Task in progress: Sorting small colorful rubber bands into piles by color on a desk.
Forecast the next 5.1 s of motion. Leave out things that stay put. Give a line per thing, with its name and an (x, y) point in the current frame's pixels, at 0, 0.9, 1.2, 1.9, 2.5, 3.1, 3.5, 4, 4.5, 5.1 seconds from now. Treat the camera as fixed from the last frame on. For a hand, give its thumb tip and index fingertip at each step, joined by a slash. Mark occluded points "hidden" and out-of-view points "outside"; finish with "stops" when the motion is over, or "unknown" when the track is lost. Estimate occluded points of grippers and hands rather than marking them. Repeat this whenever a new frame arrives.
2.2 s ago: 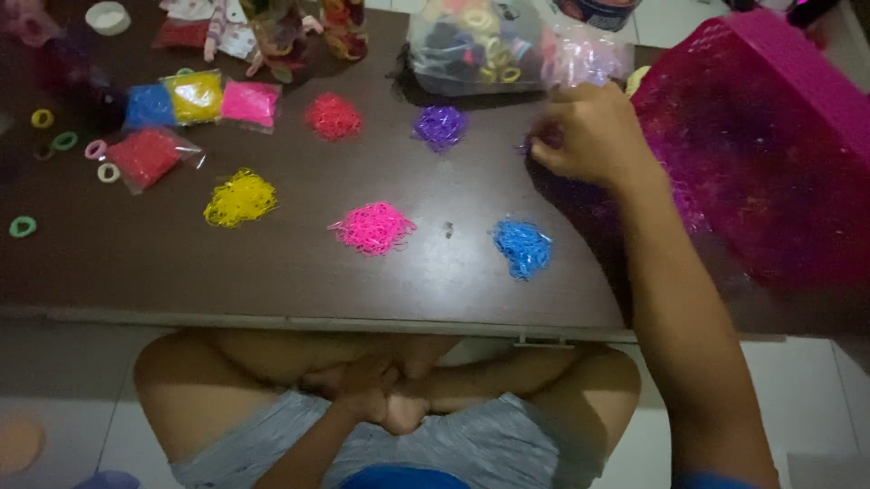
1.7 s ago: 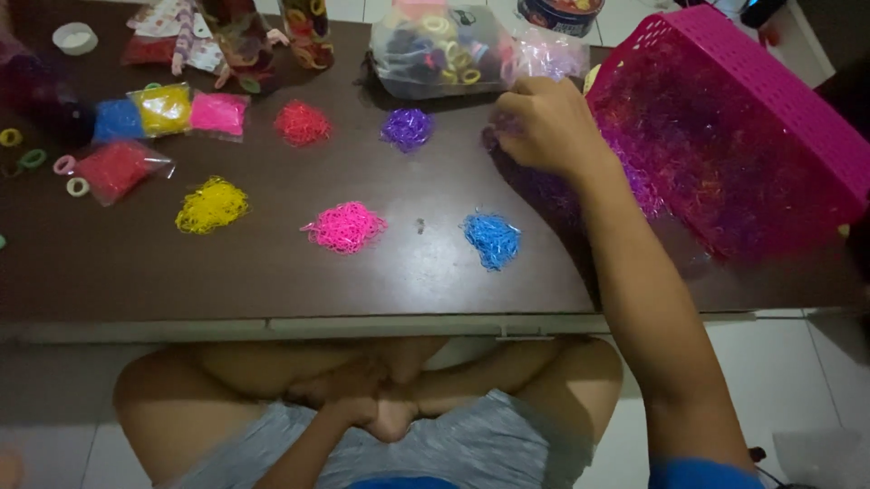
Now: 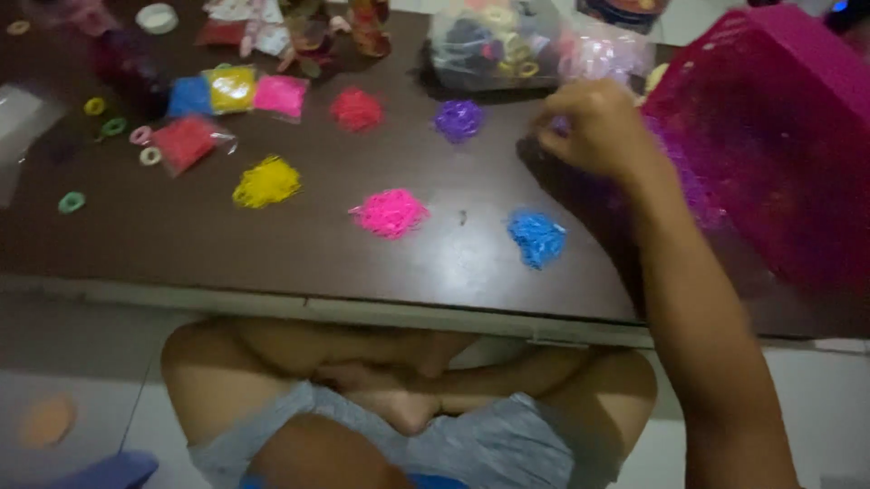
small pink rubber band: (536, 132) (491, 185) (396, 178) hidden hidden hidden hidden hidden hidden hidden
right hand: (547, 136)/(541, 129) (497, 195)/(495, 170) (569, 102)/(569, 102) (613, 135)/(591, 124) (615, 169)/(606, 157) (647, 158)/(628, 145) (622, 185)/(631, 168) (628, 158)/(619, 146) (583, 150)/(584, 142) (551, 137)/(552, 128)

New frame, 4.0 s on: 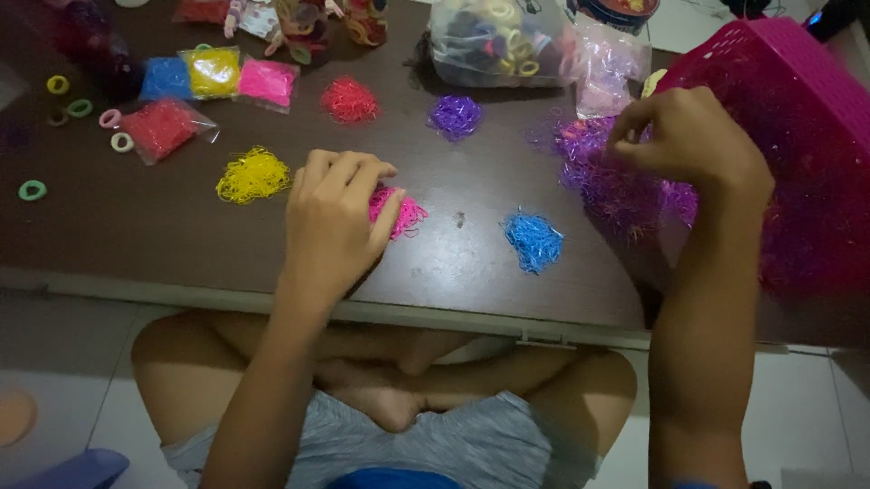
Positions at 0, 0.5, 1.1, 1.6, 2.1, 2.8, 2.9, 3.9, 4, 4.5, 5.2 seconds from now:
small yellow rubber band: hidden hidden (545, 124) (441, 202) (267, 137) hidden hidden hidden hidden hidden hidden
left hand: (395, 196)/(390, 171) (393, 195)/(388, 172) (398, 190)/(395, 175) (438, 206)/(432, 200) (272, 150)/(269, 137) (290, 130)/(299, 102) (357, 110)/(369, 81) (489, 168)/(485, 187) stops
right hand: (626, 154)/(616, 142) (581, 146)/(582, 138) (552, 132)/(553, 122) (445, 200)/(444, 200) (534, 105)/(535, 105) (606, 115)/(599, 106) (604, 116)/(599, 107) (593, 142)/(588, 135) (591, 133)/(594, 129) (592, 128)/(585, 118) (594, 149)/(588, 133)

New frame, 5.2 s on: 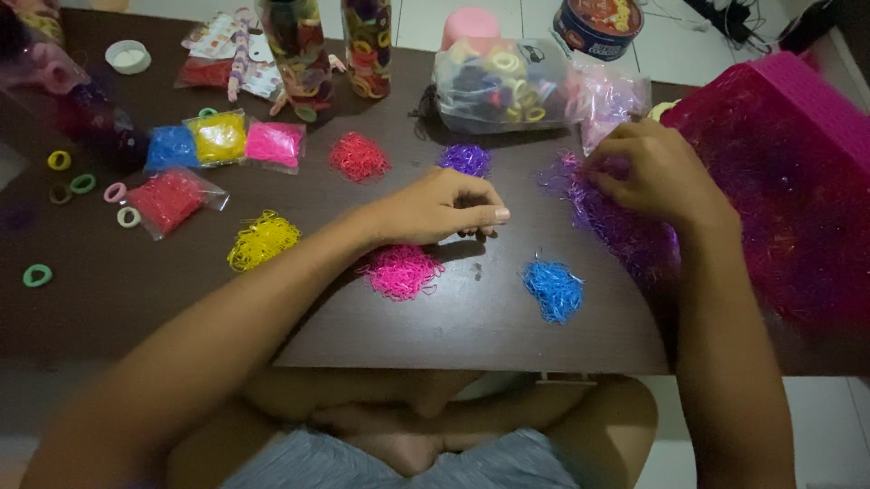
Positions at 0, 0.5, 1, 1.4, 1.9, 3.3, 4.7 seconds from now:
left hand: (500, 217)/(497, 230) (498, 219)/(496, 229) (495, 226)/(499, 224) (496, 229)/(501, 220) (492, 228)/(495, 219) (492, 233)/(494, 221) (487, 225)/(493, 211)
right hand: (600, 183)/(592, 166) (597, 178)/(595, 168) (593, 167)/(592, 157) (576, 173)/(576, 163) (588, 186)/(580, 166) (582, 187)/(587, 176) (548, 202)/(550, 190)

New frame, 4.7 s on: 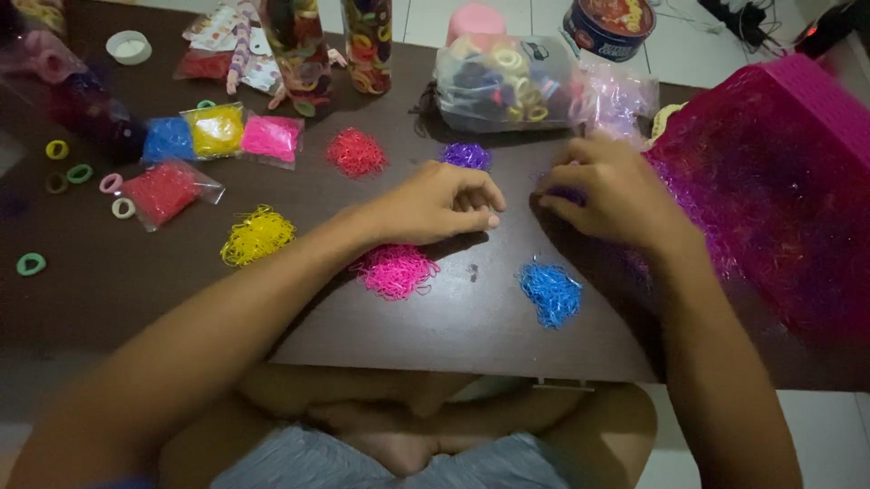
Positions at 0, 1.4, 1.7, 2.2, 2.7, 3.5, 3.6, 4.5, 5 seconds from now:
small red rubber band: (536, 198) (382, 156) hidden hidden hidden hidden hidden hidden hidden
small purple rubber band: hidden hidden hidden hidden (544, 178) (519, 201) (514, 203) (466, 140) hidden
left hand: (490, 222)/(497, 209) (365, 119)/(345, 106) (442, 171)/(433, 135) (462, 193)/(455, 148) (463, 193)/(455, 150) (508, 204)/(498, 180) (510, 205)/(497, 191) (456, 147)/(457, 138) (458, 150)/(460, 136)
right hand: (553, 201)/(555, 189) (585, 149)/(578, 146) (572, 178)/(577, 167) (557, 192)/(568, 183) (556, 179)/(568, 173) (527, 205)/(525, 195) (522, 209)/(521, 200) (586, 149)/(582, 143) (556, 181)/(554, 175)

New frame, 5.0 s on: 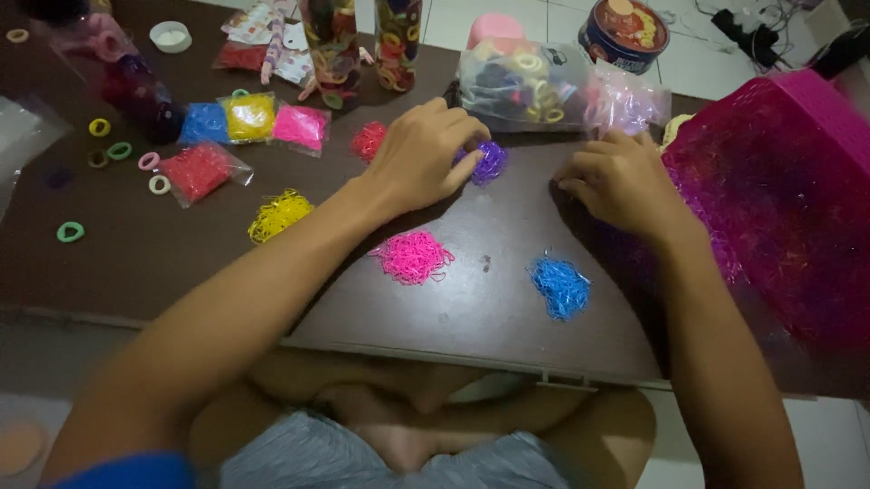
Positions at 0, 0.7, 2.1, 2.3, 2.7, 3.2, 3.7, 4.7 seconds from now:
right hand: (568, 186)/(566, 180) (653, 192)/(651, 172) (618, 206)/(600, 194) (613, 215)/(603, 193) (611, 207)/(600, 192) (607, 193)/(600, 182) (604, 227)/(594, 218) (639, 158)/(627, 141)

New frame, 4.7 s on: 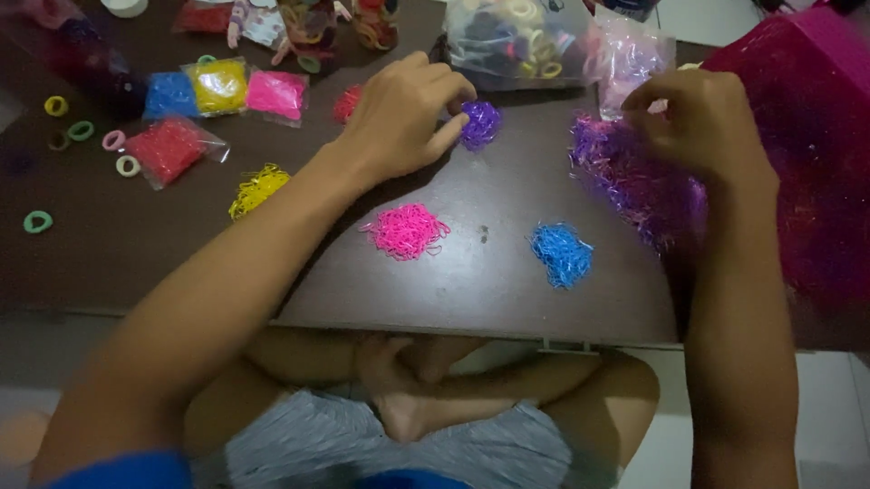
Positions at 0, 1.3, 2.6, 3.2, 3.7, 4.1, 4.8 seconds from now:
left hand: (459, 115)/(464, 98) (457, 116)/(460, 103) (458, 120)/(460, 108) stops
right hand: (642, 118)/(629, 98) (637, 153)/(627, 135) (653, 113)/(625, 100) (655, 112)/(629, 101) (651, 112)/(620, 89) (644, 116)/(620, 102) (644, 109)/(622, 92)

